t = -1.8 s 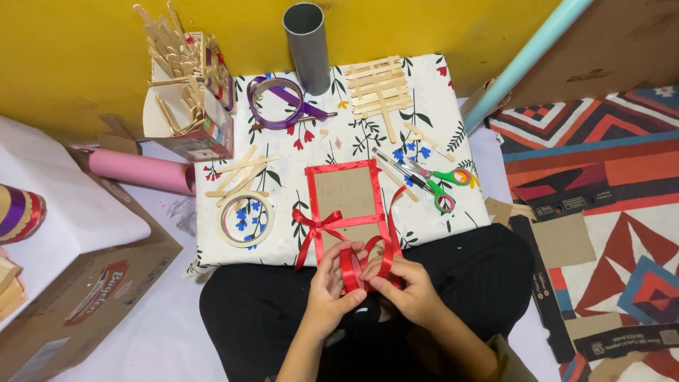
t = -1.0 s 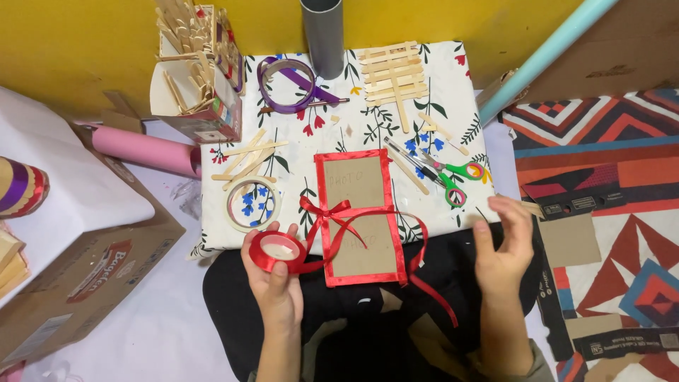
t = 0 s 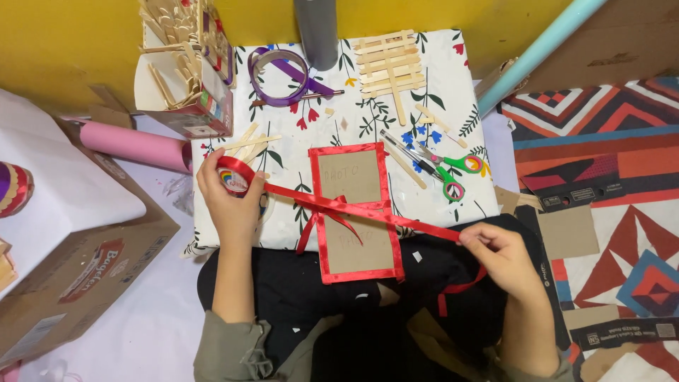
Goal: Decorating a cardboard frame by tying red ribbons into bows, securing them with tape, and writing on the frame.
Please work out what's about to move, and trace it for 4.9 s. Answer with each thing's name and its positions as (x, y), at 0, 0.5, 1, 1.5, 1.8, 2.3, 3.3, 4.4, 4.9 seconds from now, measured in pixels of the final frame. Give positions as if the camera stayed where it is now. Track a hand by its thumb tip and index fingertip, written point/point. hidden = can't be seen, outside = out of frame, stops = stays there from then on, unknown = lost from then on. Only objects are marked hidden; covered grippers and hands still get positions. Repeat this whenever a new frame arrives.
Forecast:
red ribbon spool: (234, 177) (275, 144) (269, 149) stops
loose length of red ribbon: (395, 220) (413, 172) (399, 269) (365, 269) (360, 263) (358, 243) (379, 267) (370, 270) (386, 265)
left hand: (261, 174)/(223, 149) (296, 147)/(280, 121) (402, 274)/(390, 272) (345, 274)/(336, 278) (332, 262)/(326, 273) (309, 245)/(308, 248) (392, 275)/(391, 265) (388, 266)/(393, 265) (382, 265)/(392, 269)
right hand: (466, 236)/(459, 241) (492, 174)/(482, 182) (412, 275)/(411, 272) (402, 264)/(406, 273) (397, 255)/(404, 262) (424, 240)/(421, 243) (399, 271)/(398, 260) (401, 271)/(396, 264) (398, 263)/(394, 256)

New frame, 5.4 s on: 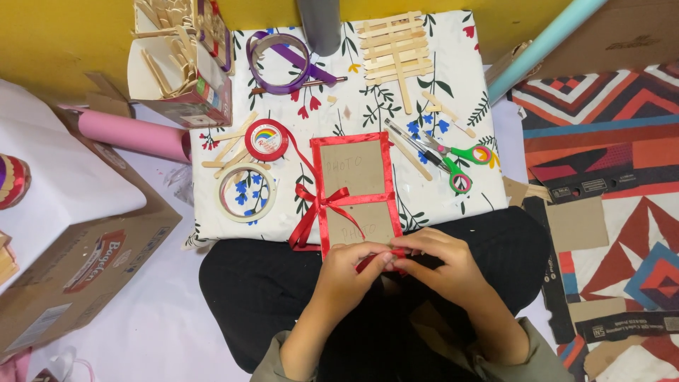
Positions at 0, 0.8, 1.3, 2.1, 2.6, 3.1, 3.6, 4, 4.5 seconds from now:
left hand: (388, 257)/(395, 256) (384, 261)/(392, 261) (383, 262)/(391, 267) (382, 263)/(391, 264) (383, 261)/(387, 254) (386, 263)/(391, 269) (380, 261)/(387, 257) (377, 259)/(383, 248) (369, 259)/(377, 247)
right hand: (398, 267)/(393, 244) (398, 271)/(392, 243) (406, 259)/(397, 256) (409, 253)/(409, 258) (402, 269)/(400, 243) (405, 254)/(401, 247) (412, 260)/(404, 252) (405, 253)/(400, 236) (424, 249)/(416, 249)

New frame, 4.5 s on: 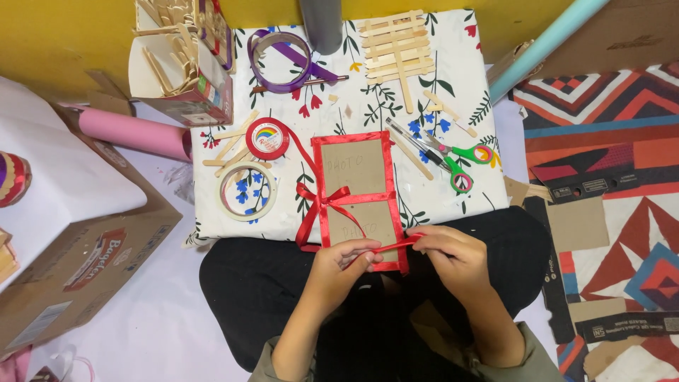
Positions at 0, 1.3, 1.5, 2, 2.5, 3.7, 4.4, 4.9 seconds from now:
loose length of red ribbon: (380, 249) (380, 251) (380, 255) (379, 248) (374, 243) (373, 242) (371, 240) (369, 234)
left hand: (370, 258)/(377, 247) (370, 261)/(377, 252) (374, 263)/(380, 256) (367, 253)/(374, 243) (358, 250)/(367, 240) (350, 249)/(361, 239) (344, 246)/(354, 237) (348, 253)/(349, 237)
right hand: (425, 249)/(417, 248) (397, 247)/(390, 213) (393, 254)/(394, 250) (414, 246)/(407, 248) (421, 237)/(418, 225) (438, 241)/(431, 243) (431, 231)/(431, 231) (436, 235)/(439, 249)

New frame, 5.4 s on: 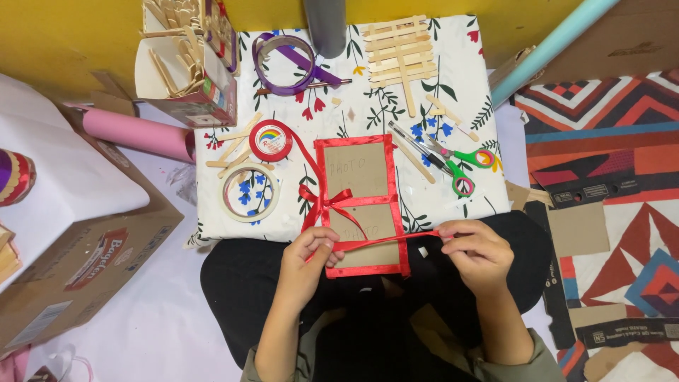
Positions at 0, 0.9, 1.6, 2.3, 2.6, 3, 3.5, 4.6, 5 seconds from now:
loose length of red ribbon: (369, 243) (365, 239) (362, 229) (361, 208) (353, 147) (347, 126) (340, 110) (337, 135) (337, 145)
left hand: (329, 242)/(340, 238) (313, 241)/(324, 234) (308, 236)/(314, 231) (300, 223)/(304, 207) (302, 180)/(311, 163) (312, 157)/(326, 144) (315, 151)/(318, 142) (292, 156)/(289, 148) (282, 147)/(284, 141)
right hand: (440, 235)/(443, 250) (445, 233)/(448, 248) (445, 230)/(446, 246) (433, 217)/(431, 231) (417, 160)/(411, 172) (399, 138)/(390, 147) (392, 143)/(384, 147) (419, 130)/(416, 122) (421, 131)/(426, 109)

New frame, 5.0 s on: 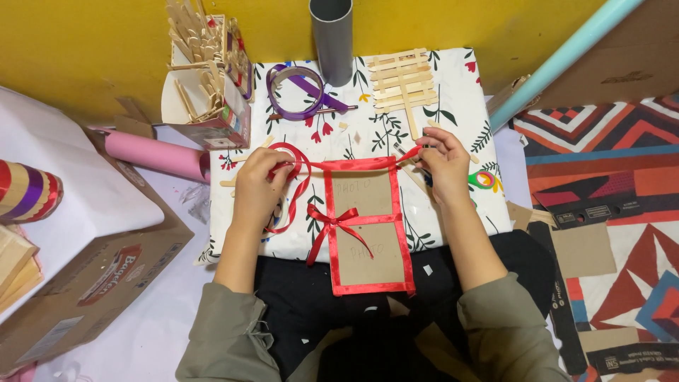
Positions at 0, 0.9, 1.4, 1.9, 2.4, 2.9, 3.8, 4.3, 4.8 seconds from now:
loose length of red ribbon: (342, 164) (336, 159) (346, 132) (350, 132) (353, 133) (352, 130) stops
left hand: (290, 166)/(292, 160) (289, 164)/(291, 157) (307, 169)/(306, 162) (309, 169)/(310, 164) (318, 170)/(322, 165) (318, 171)/(321, 157) (317, 162)/(321, 158) (321, 169)/(325, 163) (322, 164)/(323, 163)
right hand: (421, 152)/(426, 131) (396, 159)/(392, 166) (391, 151)/(390, 148) (395, 140)/(394, 136) (397, 150)/(393, 132) (396, 153)/(394, 140) (394, 161)/(393, 148) stops

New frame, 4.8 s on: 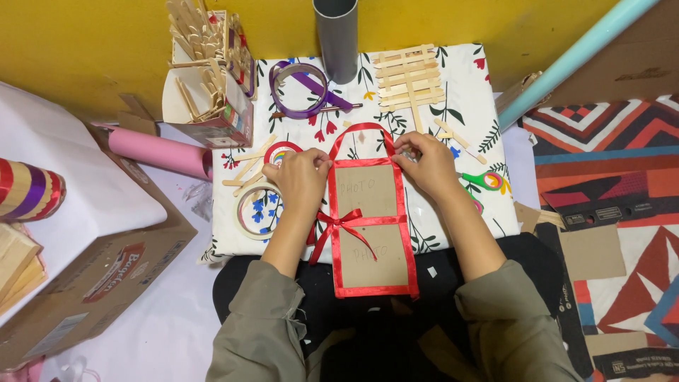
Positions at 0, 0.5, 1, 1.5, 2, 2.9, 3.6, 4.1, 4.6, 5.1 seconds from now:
loose length of red ribbon: (353, 126) (353, 124) (353, 123) (354, 125) (359, 200) (337, 128) stops
purple ribbon roll: (299, 90) (299, 90) (299, 90) (299, 90) (299, 90) (299, 90) (304, 88) (309, 72) (319, 253) (326, 289)
left hand: (325, 163)/(326, 162) (325, 164)/(325, 156) (326, 165)/(324, 163) (327, 164)/(321, 155) (343, 251)/(333, 238) (293, 203)/(288, 187) (318, 117)/(314, 105) (321, 95)/(320, 89) (304, 306)/(303, 286) (295, 292)/(305, 288)
right hand: (396, 161)/(396, 149) (396, 160)/(396, 149) (397, 159)/(396, 147) (396, 160)/(396, 146) (406, 150)/(416, 135) (431, 151)/(433, 134) (454, 153)/(450, 147) (463, 147)/(462, 139) (356, 315)/(360, 297) (375, 291)/(377, 284)

